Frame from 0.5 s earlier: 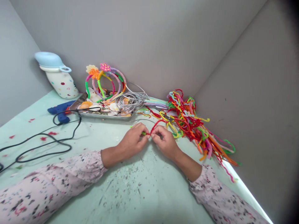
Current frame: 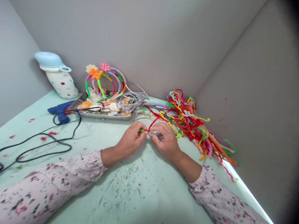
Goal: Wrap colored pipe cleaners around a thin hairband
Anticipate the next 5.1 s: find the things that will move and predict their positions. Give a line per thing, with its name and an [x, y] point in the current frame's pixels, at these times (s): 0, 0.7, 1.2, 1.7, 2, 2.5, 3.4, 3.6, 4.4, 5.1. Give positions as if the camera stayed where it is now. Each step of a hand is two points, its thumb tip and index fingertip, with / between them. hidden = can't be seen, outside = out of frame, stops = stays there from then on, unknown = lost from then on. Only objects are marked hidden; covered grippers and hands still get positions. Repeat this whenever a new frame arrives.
red pipe cleaner: [154, 123] [151, 119] [156, 123] [155, 126] [156, 125] [157, 125] [160, 121] [158, 121] [153, 131] [160, 125]
left hand: [145, 131]/[147, 132] [146, 131]/[147, 132] [146, 131]/[148, 133] [146, 133]/[148, 135] [146, 132]/[148, 133] [147, 133]/[149, 135] [147, 132]/[149, 133] [145, 130]/[149, 131] [139, 123]/[143, 123] [139, 122]/[142, 122]
right hand: [151, 134]/[150, 132] [151, 132]/[150, 130] [151, 132]/[150, 132] [150, 134]/[150, 134] [150, 133]/[150, 135] [152, 131]/[152, 137] [152, 130]/[153, 136] [159, 126]/[158, 126] [152, 136]/[149, 132] [149, 136]/[146, 132]

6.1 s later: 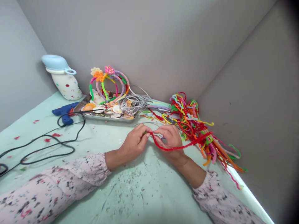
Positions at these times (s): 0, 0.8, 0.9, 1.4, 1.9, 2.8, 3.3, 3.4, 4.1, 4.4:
red pipe cleaner: [175, 149] [173, 131] [172, 129] [167, 127] [158, 124] [156, 125] [154, 125] [154, 126] [152, 122] [153, 123]
left hand: [149, 134]/[152, 136] [149, 135]/[153, 136] [149, 135]/[153, 136] [149, 134]/[151, 136] [149, 137]/[151, 137] [150, 138]/[150, 138] [150, 140]/[150, 139] [150, 140]/[150, 140] [148, 135]/[148, 136] [148, 136]/[150, 135]
right hand: [156, 135]/[154, 133] [155, 136]/[155, 135] [155, 136]/[155, 135] [152, 137]/[154, 135] [154, 136]/[156, 139] [155, 135]/[156, 140] [154, 136]/[155, 141] [153, 136]/[155, 142] [154, 137]/[152, 134] [155, 135]/[152, 133]

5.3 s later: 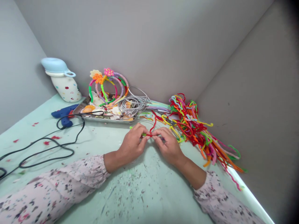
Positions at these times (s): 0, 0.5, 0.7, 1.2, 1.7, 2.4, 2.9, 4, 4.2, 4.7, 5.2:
thin metal hairband: [146, 121] [146, 121] [146, 121] [146, 122] [146, 122] [147, 120] [151, 126] [150, 124] stops
red pipe cleaner: [154, 124] [154, 124] [155, 125] [157, 126] [157, 127] [155, 122] [155, 136] [171, 153] [172, 154] [176, 155] [177, 137]
left hand: [148, 136]/[150, 136] [148, 135]/[150, 137] [147, 137]/[150, 137] [148, 138]/[150, 138] [148, 138]/[152, 139] [145, 130]/[148, 130] [144, 129]/[147, 128] [148, 133]/[151, 134] stops
right hand: [154, 137]/[152, 136] [154, 136]/[152, 136] [154, 137]/[152, 138] [154, 136]/[153, 141] [155, 135]/[154, 140] [152, 139]/[149, 131] [150, 141]/[150, 134] [157, 136]/[155, 132] [155, 136]/[154, 133] stops

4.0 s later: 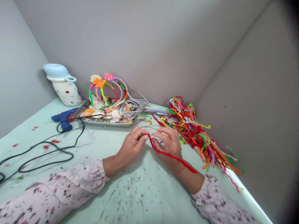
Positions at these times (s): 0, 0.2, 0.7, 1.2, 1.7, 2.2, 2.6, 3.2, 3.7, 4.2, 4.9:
red pipe cleaner: [169, 156] [170, 156] [174, 157] [175, 140] [163, 129] [161, 129] [158, 128] [155, 129] stops
left hand: [147, 136]/[150, 137] [147, 137]/[151, 137] [148, 137]/[149, 137] [148, 137]/[149, 138] [148, 138]/[150, 140] [148, 139]/[150, 140] [148, 140]/[150, 141] [150, 142]/[151, 141] [151, 144]/[150, 143] [149, 145]/[148, 145] [149, 145]/[147, 146]
right hand: [155, 139]/[153, 134] [154, 139]/[152, 135] [153, 139]/[151, 135] [153, 139]/[151, 137] [152, 139]/[154, 140] [151, 139]/[154, 141] [154, 138]/[154, 142] [154, 138]/[154, 143] [153, 139]/[153, 144] stops

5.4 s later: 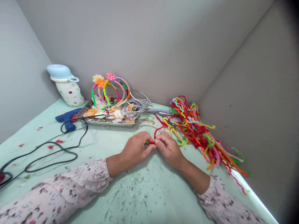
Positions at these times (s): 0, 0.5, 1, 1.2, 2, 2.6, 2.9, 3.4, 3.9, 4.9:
left hand: [154, 146]/[151, 145] [153, 144]/[150, 146] [152, 143]/[150, 144] [152, 144]/[149, 145] [151, 140]/[153, 139] stops
right hand: [156, 140]/[157, 145] [155, 139]/[156, 146] [156, 139]/[156, 144] [154, 139]/[156, 145] [155, 139]/[155, 138] stops

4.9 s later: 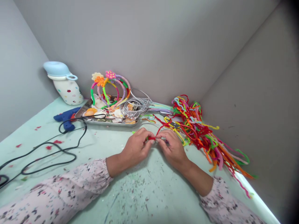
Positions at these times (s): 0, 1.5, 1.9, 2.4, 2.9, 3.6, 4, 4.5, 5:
red pipe cleaner: [161, 128] [160, 125] [158, 137] [153, 137] [154, 137] [168, 147] [174, 154] [177, 154] [176, 138]
left hand: [152, 140]/[155, 140] [149, 133]/[151, 136] [146, 130]/[148, 132] [147, 132]/[149, 134] [147, 131]/[148, 133] [151, 137]/[154, 140] stops
right hand: [158, 139]/[157, 139] [154, 142]/[154, 136] [155, 140]/[158, 139] [156, 141]/[155, 141] [156, 149]/[154, 146] [161, 139]/[159, 136] [158, 140]/[155, 137] stops

